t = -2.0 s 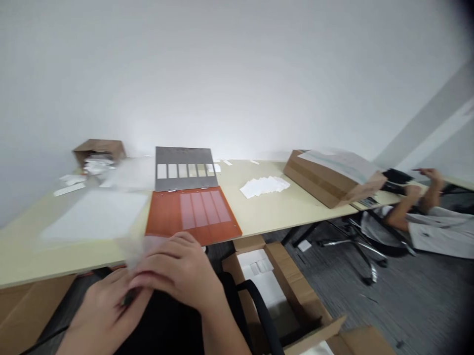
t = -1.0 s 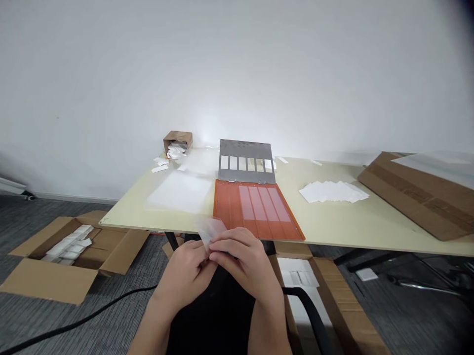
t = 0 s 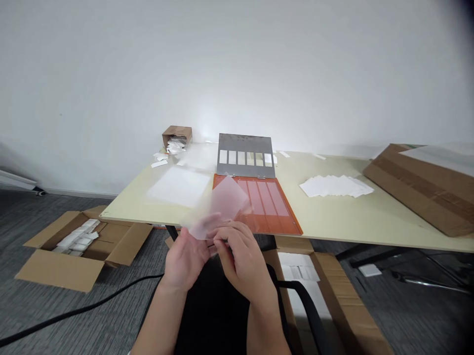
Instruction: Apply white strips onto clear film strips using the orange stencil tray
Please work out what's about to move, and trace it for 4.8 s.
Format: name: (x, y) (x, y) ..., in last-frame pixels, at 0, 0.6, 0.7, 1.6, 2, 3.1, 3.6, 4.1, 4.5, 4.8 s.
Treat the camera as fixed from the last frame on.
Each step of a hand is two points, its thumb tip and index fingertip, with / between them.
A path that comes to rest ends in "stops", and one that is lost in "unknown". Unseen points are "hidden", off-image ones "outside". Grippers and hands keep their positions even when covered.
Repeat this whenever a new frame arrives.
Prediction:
clear plastic backing sheet: (216, 215) (221, 250) (225, 259) (211, 257) (213, 264) (219, 276) (212, 272) (231, 263) (219, 241) (223, 253)
frosted film strip: (226, 204) (229, 221) (232, 217) (231, 197) stops
frosted film strip: (206, 212) (207, 229) (209, 228) (199, 243) (205, 250) (204, 251) (201, 254) (219, 240) (212, 234) (220, 246)
left hand: (189, 222)/(218, 217) (205, 235)/(219, 233) (203, 240)/(215, 236) (189, 262)/(198, 262) (196, 267)/(200, 265) (194, 265)/(200, 266) (198, 272)/(202, 270) (212, 276)/(214, 265) (217, 267)/(221, 251) (221, 278)/(230, 265)
right hand: (219, 241)/(213, 245) (240, 212)/(236, 216) (246, 201)/(242, 205) (232, 182)/(237, 179) (232, 185)/(235, 181) unknown

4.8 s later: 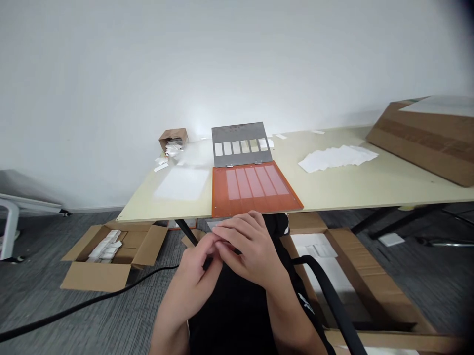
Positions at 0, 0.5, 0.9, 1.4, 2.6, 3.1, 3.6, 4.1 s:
clear plastic backing sheet: (221, 230) (219, 231) (216, 234) (210, 233) (219, 235) (213, 236) (217, 228) (207, 218)
frosted film strip: (217, 225) (217, 227) (216, 232) (210, 229) (213, 226) (215, 220) (217, 214) (208, 212)
left hand: (222, 251)/(230, 240) (223, 248)/(226, 255) (223, 250)/(227, 258) (215, 246)/(222, 250) (222, 246)/(230, 236) (221, 244)/(228, 239) (220, 236)/(224, 224) (206, 227)/(208, 215)
right hand: (222, 240)/(215, 234) (219, 235)/(214, 237) (222, 233)/(218, 241) (211, 239)/(207, 237) (218, 236)/(214, 232) (218, 228)/(212, 234) (220, 205)/(216, 213) (200, 220)/(200, 216)

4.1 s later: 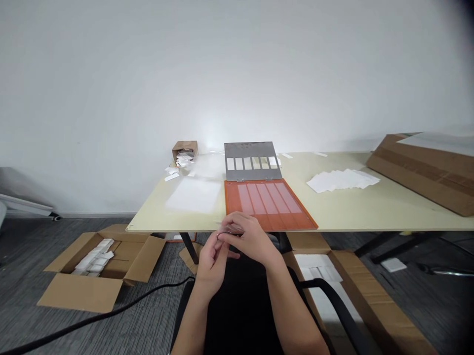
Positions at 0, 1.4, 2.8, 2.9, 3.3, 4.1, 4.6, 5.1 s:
clear plastic backing sheet: (230, 233) (213, 234) (200, 199) (198, 195) (199, 164) (210, 162) hidden hidden
frosted film strip: (226, 226) (239, 201) (233, 203) stops
left hand: (230, 241)/(229, 229) (203, 231)/(208, 222) (176, 197)/(171, 184) (175, 190)/(169, 175) (190, 161)/(183, 144) (212, 157)/(209, 154) (236, 145)/(233, 136) (255, 142)/(251, 140)
right hand: (223, 234)/(223, 230) (233, 187)/(237, 186) (231, 183)/(230, 182) (231, 185)/(228, 182) (278, 191)/(275, 192) (278, 168)/(277, 167) stops

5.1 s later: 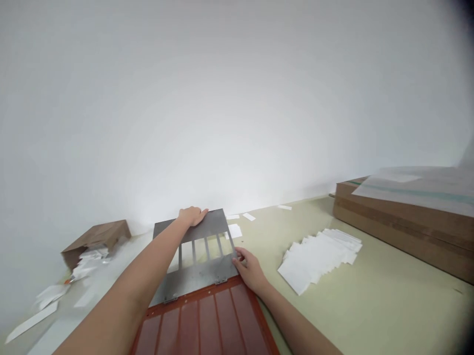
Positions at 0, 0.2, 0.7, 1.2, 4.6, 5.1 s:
hinged metal stencil lid: (196, 252) (194, 252) (188, 252) (187, 270) (211, 350) (211, 350)
left hand: (205, 215)/(201, 211) (205, 214)/(202, 211) (204, 204)/(198, 207) (217, 234)/(192, 250) unknown
right hand: (236, 257)/(234, 249) (243, 250)/(240, 244) (248, 254)/(246, 243) (255, 249)/(251, 242) (257, 251)/(255, 250) (256, 253)/(255, 252)

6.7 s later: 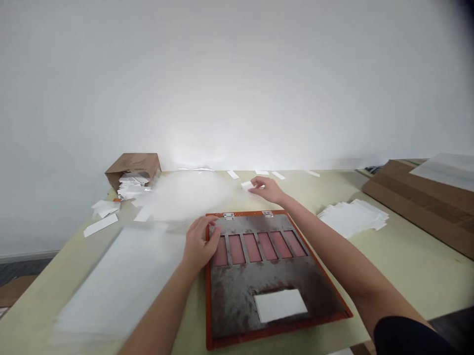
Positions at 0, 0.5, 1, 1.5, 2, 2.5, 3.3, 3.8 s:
white adhesive strip: (248, 185) (217, 214) (218, 217) (223, 227) (222, 249) stops
left hand: (216, 227)/(218, 222) (210, 219)/(211, 214) (209, 219)/(212, 215) (212, 220)/(209, 212) (211, 221)/(207, 206) stops
right hand: (249, 190)/(250, 188) (218, 219)/(218, 206) (226, 218)/(221, 213) (231, 221)/(229, 220) (224, 239)/(225, 236) stops

